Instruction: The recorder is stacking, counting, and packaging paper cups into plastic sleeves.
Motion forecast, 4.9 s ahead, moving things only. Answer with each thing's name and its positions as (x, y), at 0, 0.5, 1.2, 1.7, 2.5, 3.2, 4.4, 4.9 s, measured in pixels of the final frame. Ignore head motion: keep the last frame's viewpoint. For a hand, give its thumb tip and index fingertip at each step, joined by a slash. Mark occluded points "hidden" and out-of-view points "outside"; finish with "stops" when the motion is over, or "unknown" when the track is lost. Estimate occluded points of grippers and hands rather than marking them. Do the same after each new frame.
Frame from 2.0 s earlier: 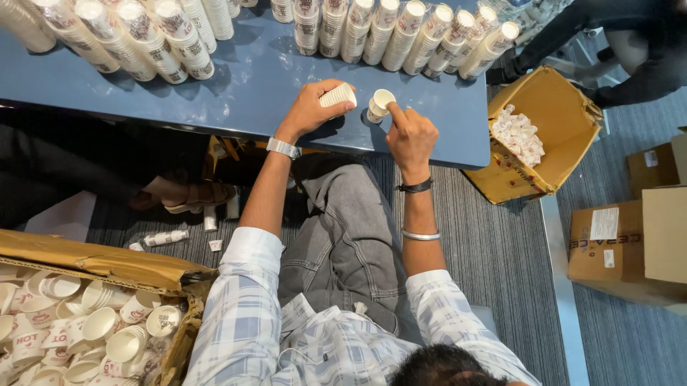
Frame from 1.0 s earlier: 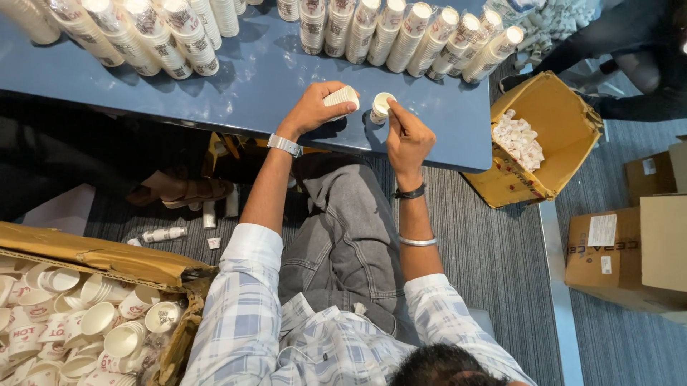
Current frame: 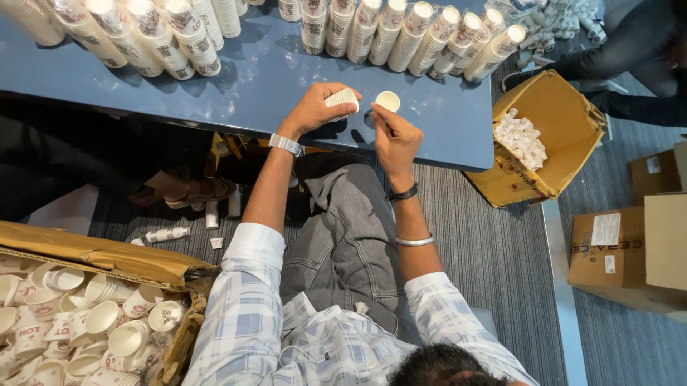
white paper cup: hidden hidden hidden (382, 89) (391, 100) hidden hidden hidden
left hand: (358, 108)/(358, 101) (356, 109)/(356, 103) (357, 108)/(358, 102) (355, 99)/(358, 100) (346, 85)/(354, 109) (340, 77)/(355, 104) stops
right hand: (373, 114)/(374, 103) (356, 115)/(357, 109) (388, 110)/(389, 99) (394, 101)/(396, 93) (355, 113)/(357, 104) (361, 114)/(364, 102) (381, 107)/(384, 96) (360, 110)/(360, 105)

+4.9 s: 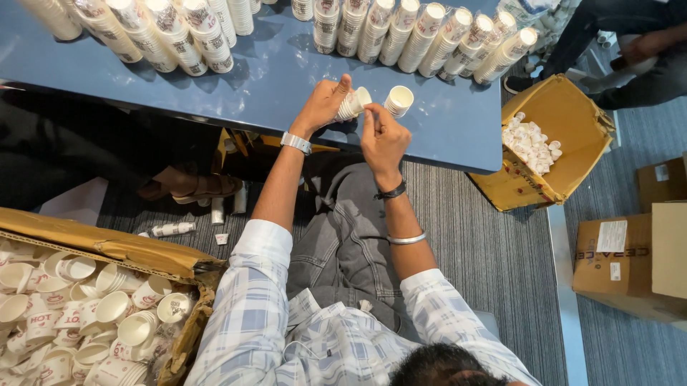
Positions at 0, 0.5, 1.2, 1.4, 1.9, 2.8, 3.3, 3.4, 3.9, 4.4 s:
white paper cup: (360, 100) (407, 94) hidden hidden hidden hidden hidden hidden hidden hidden
white paper cup: hidden hidden (391, 88) (409, 83) (402, 93) hidden hidden hidden hidden hidden
left hand: (347, 76)/(355, 106) (347, 75)/(360, 105) (346, 78)/(360, 105) (346, 76)/(360, 104) (344, 76)/(364, 94) (341, 72)/(362, 85) (340, 74)/(362, 86) (340, 75)/(361, 85) (340, 72)/(362, 82) (336, 69)/(359, 78)
right hand: (368, 111)/(368, 106) (407, 105)/(409, 96) (402, 100)/(404, 94) (416, 95)/(419, 85) (357, 114)/(359, 106) (409, 96)/(412, 87) (351, 116)/(352, 112) (353, 114)/(353, 112) (361, 107)/(359, 105) (399, 88)/(403, 79)

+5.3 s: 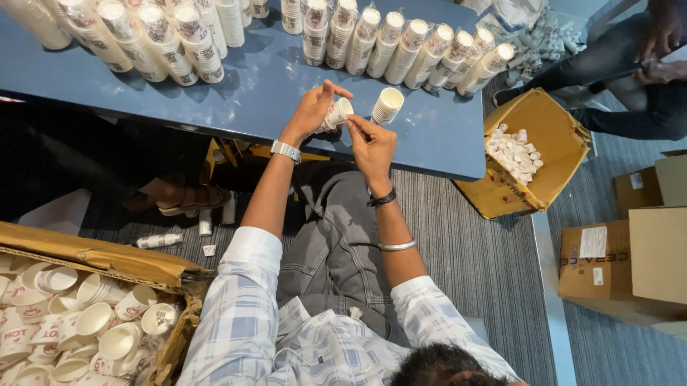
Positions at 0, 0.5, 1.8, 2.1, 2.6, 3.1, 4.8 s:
stack of white paper cups: (333, 116) (332, 114) (326, 119) (318, 121) (318, 121) hidden hidden
white paper cup: (341, 110) (389, 97) hidden hidden hidden hidden hidden
white paper cup: hidden hidden hidden (389, 83) (381, 96) hidden hidden
left hand: (328, 81)/(349, 99) (329, 83)/(347, 95) (322, 87)/(340, 95) (314, 80)/(335, 87) (312, 81)/(334, 86) (297, 77)/(333, 83) outside
right hand: (349, 121)/(350, 114) (354, 116)/(353, 110) (335, 127)/(337, 121) (398, 98)/(400, 89) (369, 109)/(371, 99) (381, 102)/(380, 93) (368, 136)/(367, 133)

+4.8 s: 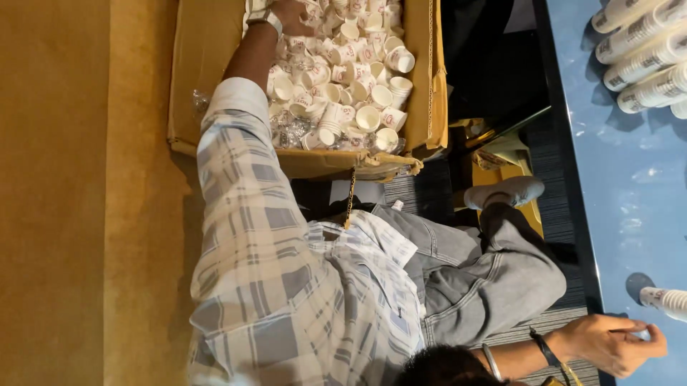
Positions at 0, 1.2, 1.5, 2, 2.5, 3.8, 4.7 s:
bunch of loose paper cups: hidden hidden hidden hidden (331, 40) outside (678, 245)
left hand: (320, 36)/(307, 19) (320, 77)/(316, 66) (333, 75)/(338, 42) (339, 72)/(342, 51) (334, 59)/(330, 45) outside outside
right hand: (646, 331)/(648, 330) (644, 330)/(650, 326) (642, 329)/(649, 325) (642, 331)/(651, 328) (647, 331)/(654, 327) outside outside

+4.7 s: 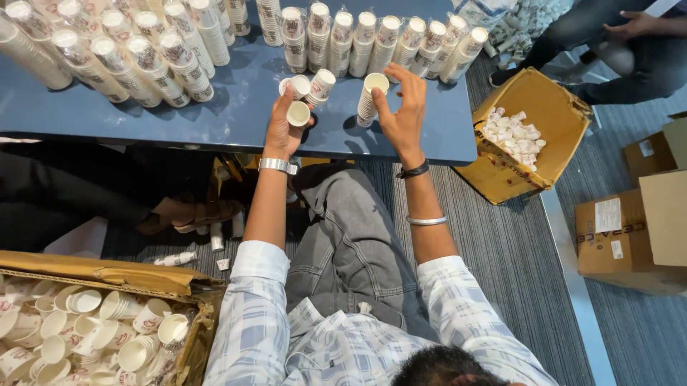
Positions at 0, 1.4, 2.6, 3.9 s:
left hand: (286, 88)/(301, 85) (295, 94)/(312, 94) stops
right hand: (372, 88)/(385, 74) (388, 88)/(400, 76) (374, 93)/(386, 78) (376, 87)/(381, 65)

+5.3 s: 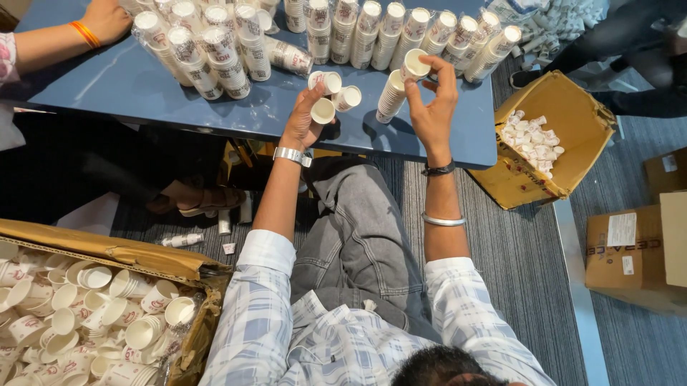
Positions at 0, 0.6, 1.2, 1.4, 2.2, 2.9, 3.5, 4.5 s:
bunch of loose paper cups: (324, 95) (325, 96) (327, 94) (344, 112) (332, 91) (312, 86) (309, 85) (326, 102)
plastic-wrapped sleeve of cups: (319, 32) (319, 32) (319, 32) (319, 32) (319, 32) (319, 32) (339, 55) (323, 42)
short stack of paper cups: (347, 99) (347, 99) (390, 87) (435, 65) hidden hidden hidden hidden
white paper cup: (415, 64) (402, 78) hidden hidden hidden hidden hidden hidden
white paper cup: hidden hidden hidden hidden (408, 58) (404, 72) stops
left hand: (318, 83)/(332, 84) (320, 84)/(334, 85) (328, 84)/(339, 83) (355, 104)/(359, 103) (331, 78)/(343, 74) (299, 70)/(317, 64) (294, 70)/(315, 63) (319, 78)/(331, 85)
right hand: (411, 79)/(425, 58) (400, 87)/(409, 70) (386, 97)/(404, 78) (429, 73)/(454, 44) (418, 70)/(419, 60) (372, 91)/(378, 71) (339, 53)/(356, 22) (328, 92)/(335, 73)

